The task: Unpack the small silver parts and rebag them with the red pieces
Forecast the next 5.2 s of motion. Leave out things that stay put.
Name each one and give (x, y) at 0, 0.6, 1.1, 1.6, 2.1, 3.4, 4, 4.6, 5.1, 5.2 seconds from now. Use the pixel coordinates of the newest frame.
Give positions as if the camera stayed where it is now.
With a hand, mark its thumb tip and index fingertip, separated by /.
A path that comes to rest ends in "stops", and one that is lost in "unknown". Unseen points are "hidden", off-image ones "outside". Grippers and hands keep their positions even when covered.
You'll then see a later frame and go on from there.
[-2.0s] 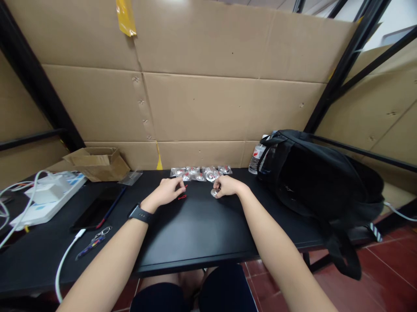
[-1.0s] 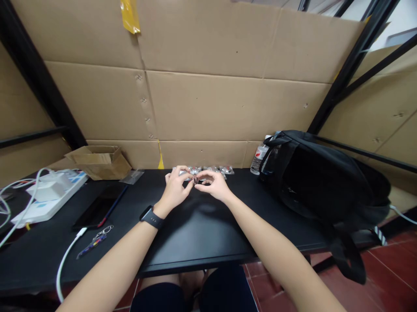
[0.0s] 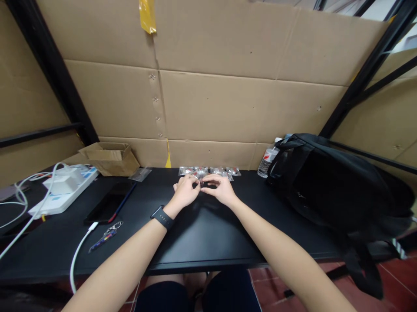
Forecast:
round silver disc: hidden hidden hidden hidden hidden (224, 194) (211, 182) (210, 182) (204, 186) (204, 188)
small red piece: (201, 184) (202, 182) (203, 180) hidden hidden (214, 187) hidden hidden hidden hidden
small red piece: (194, 197) (194, 197) (194, 197) hidden hidden (198, 185) (203, 180) (205, 181) (203, 184) (202, 184)
left hand: (199, 185)/(201, 186) (203, 182)/(204, 181) (202, 182)/(202, 181) (203, 182)/(203, 182) (207, 191)/(207, 182) (199, 189)/(200, 186) (204, 182)/(203, 182) (203, 182)/(203, 182) (207, 189)/(207, 187) (208, 193)/(207, 191)
right hand: (202, 190)/(202, 183) (204, 187)/(205, 178) (204, 188)/(204, 179) (206, 184)/(206, 184) (206, 186)/(208, 188) (228, 203)/(219, 193) (206, 190)/(204, 177) (206, 183)/(206, 184) (207, 188)/(208, 190) (206, 187)/(208, 190)

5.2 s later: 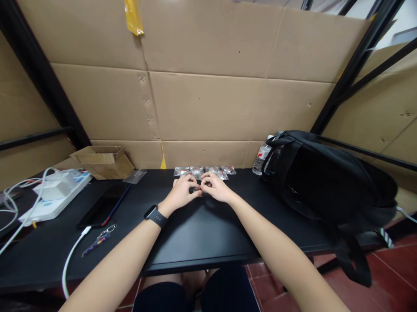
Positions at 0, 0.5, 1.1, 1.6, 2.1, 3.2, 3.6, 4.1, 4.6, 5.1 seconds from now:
round silver disc: (206, 190) (206, 191) (202, 183) (201, 185) (210, 176) hidden hidden hidden hidden hidden
small clear plastic bag: (136, 177) (136, 177) (136, 177) (149, 175) (159, 173) (199, 189) (200, 189) (201, 191) (200, 197) (201, 187)
left hand: (202, 192)/(201, 191) (195, 187)/(194, 191) (197, 183)/(197, 184) (165, 171)/(155, 160) (157, 178)/(156, 169) (201, 207)/(210, 202) (200, 207)/(210, 202) (193, 201)/(203, 204) (187, 197)/(198, 192) (196, 187)/(195, 190)
right hand: (201, 187)/(202, 190) (210, 190)/(208, 192) (199, 181)/(201, 182) (198, 182)/(197, 178) (204, 180)/(205, 171) (210, 198)/(209, 191) (208, 195)/(205, 185) (203, 187)/(203, 178) (210, 197)/(202, 190) (205, 187)/(204, 188)

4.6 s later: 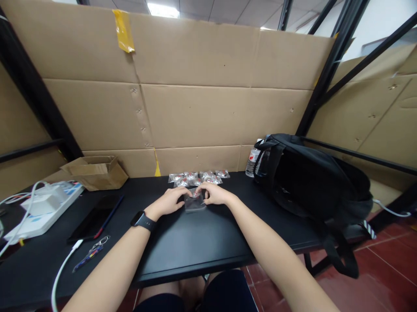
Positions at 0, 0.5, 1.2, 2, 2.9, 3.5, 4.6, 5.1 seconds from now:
small clear plastic bag: (194, 202) (194, 192) (195, 193) (190, 189) (187, 193) stops
left hand: (182, 203)/(192, 198) (190, 193)/(189, 195) (189, 196)/(194, 193) (184, 189)/(185, 190) (167, 198)/(162, 189) (172, 217)/(174, 209) unknown
right hand: (204, 202)/(197, 195) (199, 192)/(198, 193) (201, 195)/(197, 193) (202, 198)/(205, 198) (238, 183)/(249, 175) (232, 193)/(232, 188) outside outside

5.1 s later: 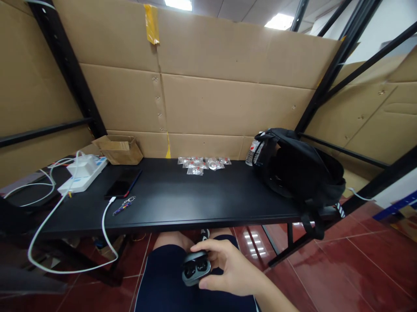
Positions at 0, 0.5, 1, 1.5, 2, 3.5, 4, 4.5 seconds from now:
dark earbud charging case: (195, 268) (199, 277) (208, 256) (204, 259) (200, 262) (193, 273) (195, 274) (202, 282)
right hand: (202, 298)/(193, 250) (201, 305)/(191, 257) (208, 281)/(204, 237) (203, 283)/(199, 240) (200, 290)/(195, 244) outside/(234, 309) unknown

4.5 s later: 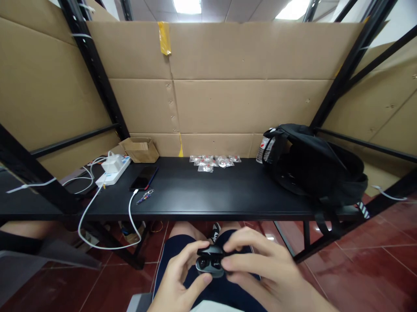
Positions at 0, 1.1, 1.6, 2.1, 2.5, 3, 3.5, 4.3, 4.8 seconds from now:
round silver disc: hidden hidden hidden hidden hidden hidden (210, 164) (222, 162) (223, 158)
small clear plastic bag: (205, 168) (205, 168) (205, 168) (205, 168) (205, 168) (209, 167) (210, 166) (223, 163) (224, 158)
dark earbud charging case: (210, 262) (212, 268) (236, 203) hidden hidden hidden hidden hidden hidden
left hand: (207, 274)/(206, 245) (209, 269)/(214, 259) unknown

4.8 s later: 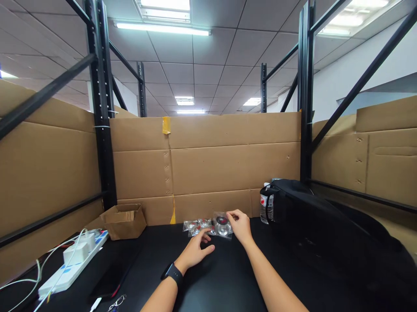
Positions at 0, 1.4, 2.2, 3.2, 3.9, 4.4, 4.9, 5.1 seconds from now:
round silver disc: (222, 224) hidden (196, 271) (197, 268) stops
round silver disc: (223, 231) hidden (205, 275) (207, 271) stops
small clear plastic bag: (222, 225) (163, 229) (173, 229) stops
small clear plastic bag: hidden hidden (225, 229) (230, 231) (212, 245) (203, 225) (171, 223) (171, 219)
clear bag of silver parts: hidden hidden hidden hidden hidden hidden (232, 230) (223, 224)
left hand: (212, 247)/(212, 231) (165, 234)/(165, 237) (195, 246)/(201, 235) (200, 237)/(203, 230) (205, 232)/(206, 235) (196, 226)/(191, 220) (167, 226)/(164, 221) (188, 224)/(187, 219)
right hand: (228, 213)/(226, 217) (218, 264)/(209, 250) (195, 293)/(187, 266) (230, 222)/(228, 222) (213, 248)/(210, 238) (217, 228)/(216, 222) (234, 234)/(231, 225) (223, 227)/(223, 221)

